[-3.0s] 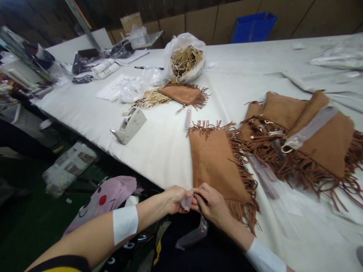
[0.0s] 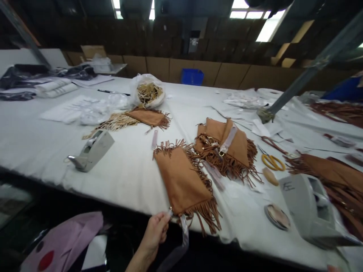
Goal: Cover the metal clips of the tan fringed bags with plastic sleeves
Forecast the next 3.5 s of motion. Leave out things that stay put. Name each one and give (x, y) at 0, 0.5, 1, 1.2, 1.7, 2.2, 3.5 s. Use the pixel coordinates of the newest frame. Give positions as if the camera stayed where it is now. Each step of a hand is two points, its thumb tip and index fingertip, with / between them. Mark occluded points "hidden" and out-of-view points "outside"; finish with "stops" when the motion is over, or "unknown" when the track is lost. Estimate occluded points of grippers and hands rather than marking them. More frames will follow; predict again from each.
left hand: (171, 213)/(168, 222) (170, 215)/(172, 221) (166, 217)/(171, 219) (166, 216)/(171, 220) (165, 209)/(166, 217) (166, 208)/(162, 216) (148, 234)/(153, 242)

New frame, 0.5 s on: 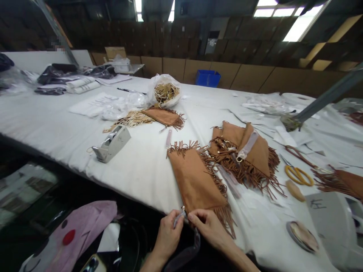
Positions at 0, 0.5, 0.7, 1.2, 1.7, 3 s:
left hand: (184, 215)/(184, 222) (179, 216)/(183, 219) (179, 215)/(183, 220) (179, 208)/(179, 216) (180, 208)/(174, 215) (161, 230)/(164, 238)
right hand: (188, 213)/(189, 225) (182, 209)/(188, 225) (181, 209)/(188, 225) (182, 207)/(186, 225) (184, 212)/(179, 209) (179, 211)/(173, 209)

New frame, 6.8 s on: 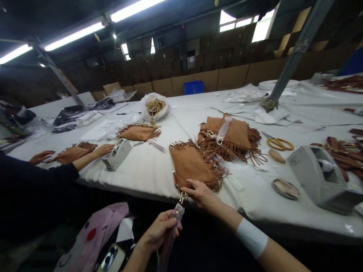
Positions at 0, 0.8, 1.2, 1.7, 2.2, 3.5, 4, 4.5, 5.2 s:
left hand: (178, 217)/(180, 216) (185, 198)/(186, 203) (179, 192)/(179, 199) (175, 192)/(176, 197) (175, 193)/(176, 198) (173, 198)/(177, 196) (172, 201)/(175, 196) (177, 196)/(178, 204) (181, 193)/(181, 204)
right hand: (190, 193)/(183, 189) (187, 192)/(179, 189) (189, 191)/(189, 201) (177, 195)/(181, 202) (177, 192)/(179, 199) (177, 187)/(176, 197) (176, 191)/(179, 200) (183, 190)/(179, 193) (186, 190)/(180, 194)

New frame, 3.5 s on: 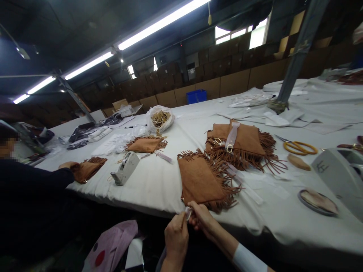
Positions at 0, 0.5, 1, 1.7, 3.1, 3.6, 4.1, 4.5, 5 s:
left hand: (183, 217)/(188, 214) (182, 221)/(185, 214) (187, 215)/(190, 224) (192, 211)/(193, 224) unknown
right hand: (188, 204)/(187, 216) (186, 208)/(190, 219) (194, 207)/(190, 211) (197, 207)/(191, 211) outside outside outside (198, 220)/(200, 230) (190, 215)/(197, 230)

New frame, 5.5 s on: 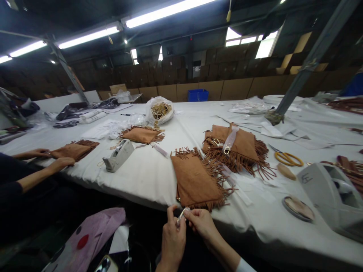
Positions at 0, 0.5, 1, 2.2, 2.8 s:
left hand: (184, 216)/(182, 208) (185, 211)/(186, 218) (183, 209)/(185, 216) outside (181, 192)/(179, 191)
right hand: (183, 208)/(188, 220) (186, 207)/(188, 219) (185, 210)/(184, 222) (185, 210)/(194, 225) (197, 197)/(193, 192)

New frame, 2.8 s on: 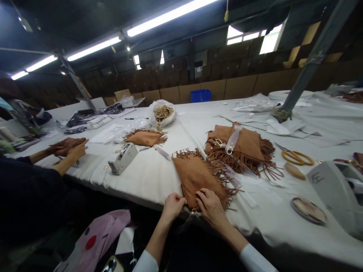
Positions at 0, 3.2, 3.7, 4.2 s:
small translucent plastic sleeve: hidden hidden (281, 180) (264, 174)
right hand: (199, 200)/(196, 194) (296, 178)/(292, 183) (294, 174)/(293, 177) (271, 168)/(269, 172)

